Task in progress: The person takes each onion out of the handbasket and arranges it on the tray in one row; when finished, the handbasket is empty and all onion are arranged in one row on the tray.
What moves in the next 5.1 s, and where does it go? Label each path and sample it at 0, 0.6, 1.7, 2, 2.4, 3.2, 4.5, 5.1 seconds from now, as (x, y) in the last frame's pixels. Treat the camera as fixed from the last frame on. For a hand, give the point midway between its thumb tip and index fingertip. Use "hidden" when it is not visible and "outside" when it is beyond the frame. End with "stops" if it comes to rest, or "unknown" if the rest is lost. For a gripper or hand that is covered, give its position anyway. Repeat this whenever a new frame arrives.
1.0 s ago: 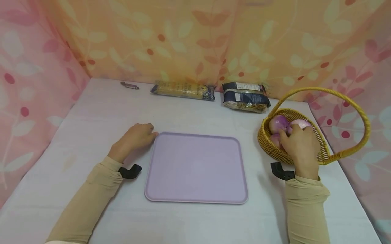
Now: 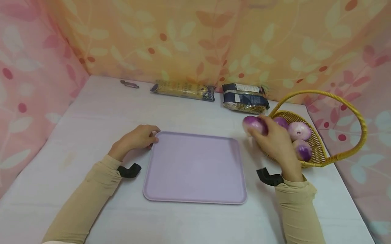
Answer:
purple onion: (255, 126) (193, 147) (161, 151) (163, 148) stops
purple and cream onion: (302, 150) (302, 150) (302, 150) (302, 150) (302, 150) (298, 145) (225, 139) (212, 145)
right hand: (254, 122) (191, 148) (158, 153) (178, 139) (264, 119) (298, 144) (224, 133) (213, 147)

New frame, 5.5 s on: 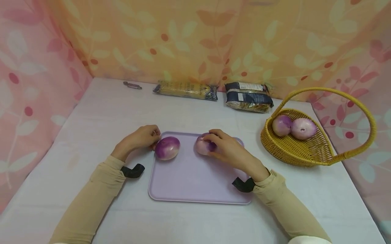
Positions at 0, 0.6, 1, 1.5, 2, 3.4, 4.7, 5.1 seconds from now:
purple and cream onion: (205, 144) (190, 145) stops
purple and pink onion: (282, 125) (282, 125) (282, 125) (282, 125) (282, 125) (285, 127) (223, 148) (215, 147)
right hand: (204, 147) (190, 149) (189, 149) (204, 133) (280, 108) (281, 123) (223, 151) (215, 151)

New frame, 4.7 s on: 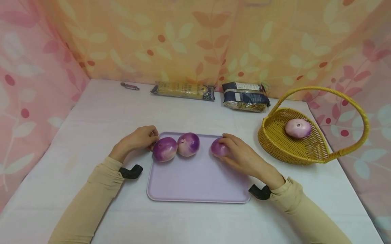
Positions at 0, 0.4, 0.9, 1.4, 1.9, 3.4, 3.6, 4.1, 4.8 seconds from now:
purple and pink onion: (220, 148) (213, 147) (208, 147) stops
pale pink onion: (298, 128) (298, 128) (298, 128) (298, 128) (298, 128) (296, 128) (296, 130) (295, 136) (279, 120)
right hand: (220, 151) (213, 151) (208, 151) (208, 151) (221, 135) (292, 123) (292, 126) (292, 131) (277, 117)

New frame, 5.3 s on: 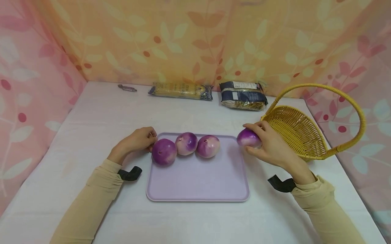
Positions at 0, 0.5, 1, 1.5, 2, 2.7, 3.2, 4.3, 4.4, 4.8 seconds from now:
pale pink onion: (250, 139) (238, 143) (235, 146) (233, 148) (230, 145) (229, 147) (229, 147) (226, 150) stops
left hand: (154, 140) (154, 140) (154, 140) (154, 140) (154, 140) (154, 135) (165, 149) (163, 144) (164, 143) (172, 138)
right hand: (245, 137) (238, 143) (237, 140) (233, 145) (228, 145) (228, 148) (225, 147) (215, 149) stops

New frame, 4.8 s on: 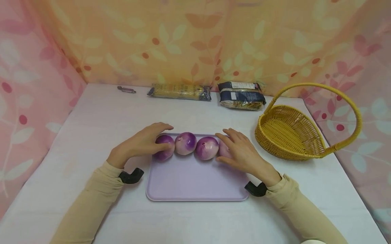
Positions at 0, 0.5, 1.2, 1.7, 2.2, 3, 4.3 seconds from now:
left hand: (170, 138) (180, 140) (186, 143) (187, 146) (168, 146) (163, 147) (162, 147)
right hand: (216, 148) (210, 147) (212, 148) (214, 147) (228, 150) (221, 149) (227, 154)

